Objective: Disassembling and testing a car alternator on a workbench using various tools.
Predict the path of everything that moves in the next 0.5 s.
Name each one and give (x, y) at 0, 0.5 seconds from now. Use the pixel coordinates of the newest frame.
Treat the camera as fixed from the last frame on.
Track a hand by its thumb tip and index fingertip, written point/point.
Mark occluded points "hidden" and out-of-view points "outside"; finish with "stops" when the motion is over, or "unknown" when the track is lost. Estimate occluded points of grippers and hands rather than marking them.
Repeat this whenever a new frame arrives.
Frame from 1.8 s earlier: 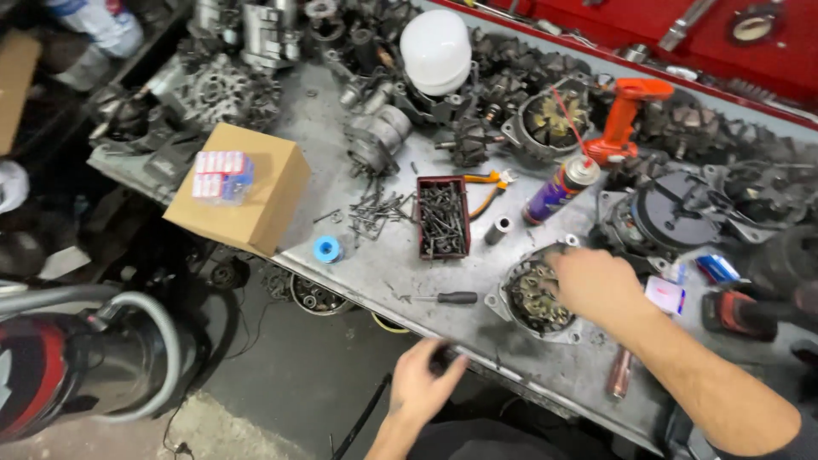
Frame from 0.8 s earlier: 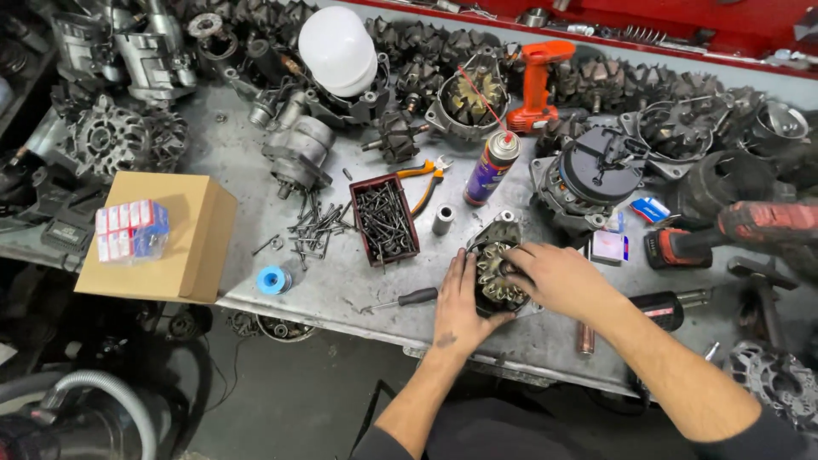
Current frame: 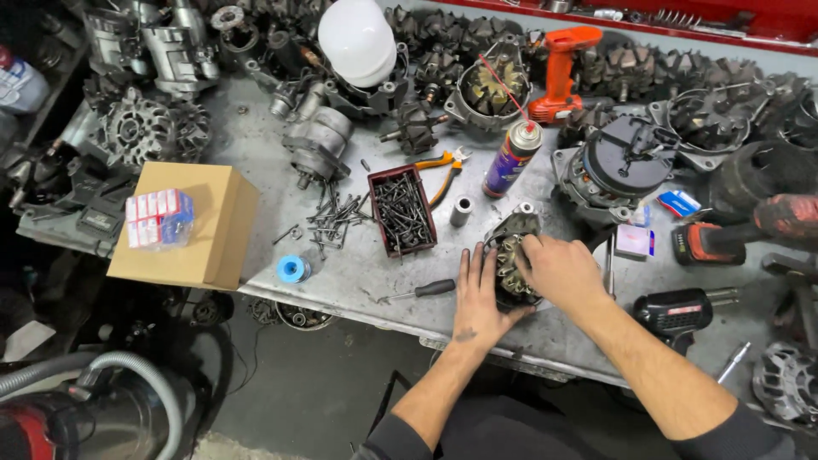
right hand: (522, 257)/(536, 252) (532, 272)/(525, 262)

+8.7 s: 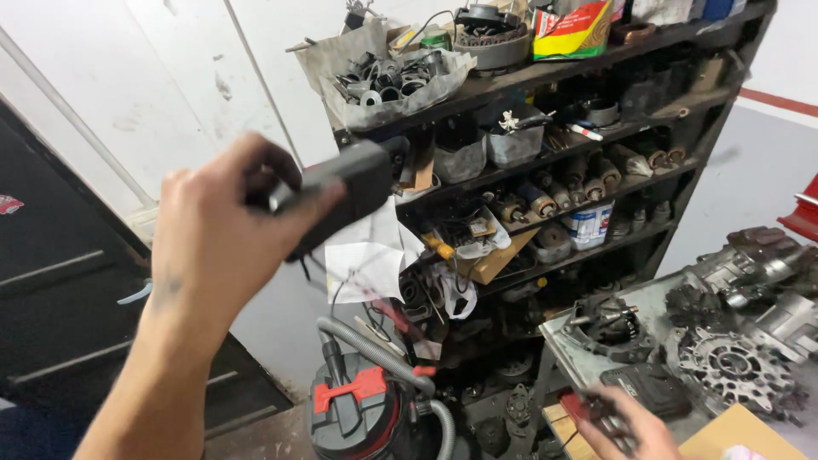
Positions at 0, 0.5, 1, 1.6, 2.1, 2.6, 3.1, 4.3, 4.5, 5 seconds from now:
dark grey digital multimeter: (335, 198) outside outside outside hidden hidden outside outside stops
red test probe with lead: (578, 409) hidden hidden hidden hidden outside hidden hidden hidden hidden
black test probe with lead: (608, 419) hidden hidden hidden hidden outside hidden hidden hidden hidden
left hand: (336, 199)/(298, 183) outside/(531, 444) outside outside outside unknown
right hand: (581, 419)/(583, 383) outside outside outside unknown

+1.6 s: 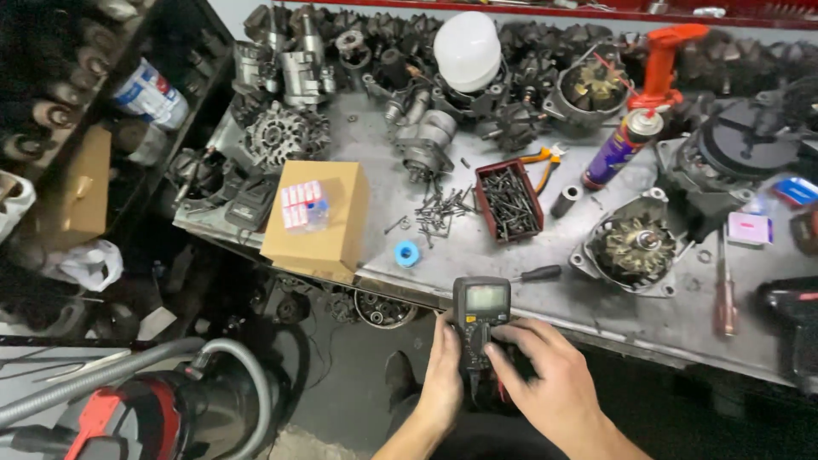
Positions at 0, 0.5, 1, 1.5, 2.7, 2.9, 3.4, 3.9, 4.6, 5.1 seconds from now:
dark grey digital multimeter: (482, 322) (589, 349) (525, 299) (346, 312) (484, 288) (484, 288) (484, 288) (484, 288) (474, 285) (607, 342)
red test probe with lead: hidden hidden (580, 423) outside (617, 365) (643, 362) (636, 363) (634, 375) (650, 344) (628, 319)
left hand: (446, 330)/(467, 309) (541, 355)/(558, 332) (549, 352)/(510, 286) (338, 319)/(352, 274) (602, 350)/(608, 344) (580, 332)/(578, 313) (609, 344)/(611, 359) (609, 352)/(609, 365) (484, 310)/(446, 291) (592, 380)/(563, 331)
right hand: (493, 356)/(497, 337) (576, 441)/(562, 407) (578, 437)/(574, 431) outside (628, 404)/(623, 387) (653, 397)/(657, 369) (661, 396)/(658, 372) (649, 402)/(645, 381) (658, 378)/(653, 362) (605, 358)/(614, 330)

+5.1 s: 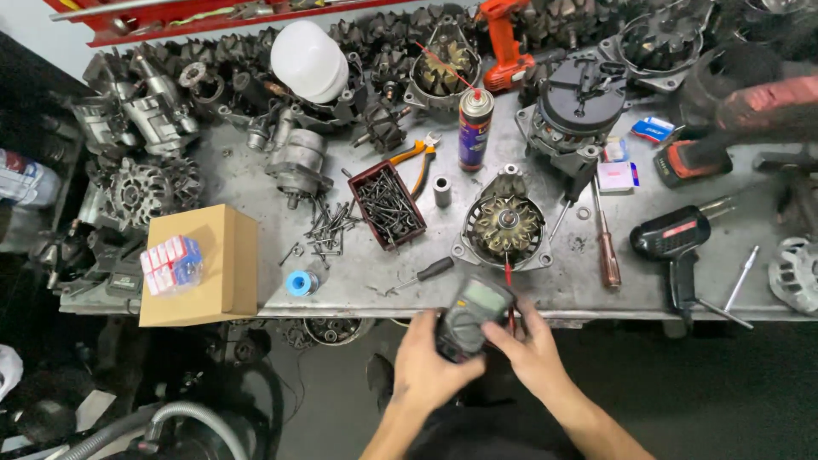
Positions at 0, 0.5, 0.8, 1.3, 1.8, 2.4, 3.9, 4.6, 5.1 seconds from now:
dark grey digital multimeter: (472, 319) (515, 324) (510, 326) (515, 338) (526, 389) (509, 349) (506, 258) (503, 258) (453, 290)
red test probe with lead: (509, 284) (559, 278) (556, 282) (584, 288) (508, 298) (543, 303) (540, 242) (538, 241) (452, 329)
black test probe with lead: hidden (442, 321) (459, 317) (489, 309) (504, 340) (499, 315) (492, 239) (492, 237) (430, 278)
left hand: (476, 357)/(445, 315) (441, 327)/(440, 304) (502, 347)/(505, 323) (510, 364)/(510, 333) (508, 414)/(516, 378) (499, 377)/(499, 347) (495, 289)/(489, 259) (495, 287)/(489, 257) (429, 301)/(439, 294)
right hand: (493, 329)/(501, 297) (525, 319)/(544, 282) (514, 330)/(539, 287) (570, 329)/(568, 304) (514, 324)/(507, 324) (553, 319)/(537, 291) (544, 251)/(537, 238) (543, 251)/(537, 237) (463, 326)/(452, 309)

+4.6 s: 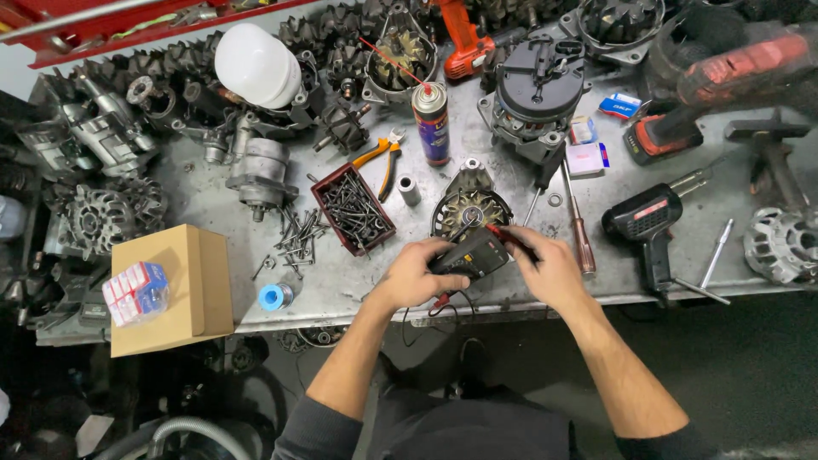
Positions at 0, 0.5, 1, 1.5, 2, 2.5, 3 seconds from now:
dark grey digital multimeter: (469, 258) (425, 296) (304, 339) (192, 410) outside outside outside
red test probe with lead: (505, 236) (421, 336) (330, 371) (246, 394) outside hidden hidden
black test probe with lead: (459, 235) (400, 282) (271, 345) hidden hidden hidden hidden
left hand: (465, 286)/(458, 255) (400, 306)/(411, 297) (301, 371)/(305, 348) (174, 437)/(168, 418) outside outside outside
right hand: (510, 246)/(504, 233) (432, 331)/(419, 316) (319, 362)/(335, 370) (241, 420)/(242, 370) outside outside/(220, 448) outside

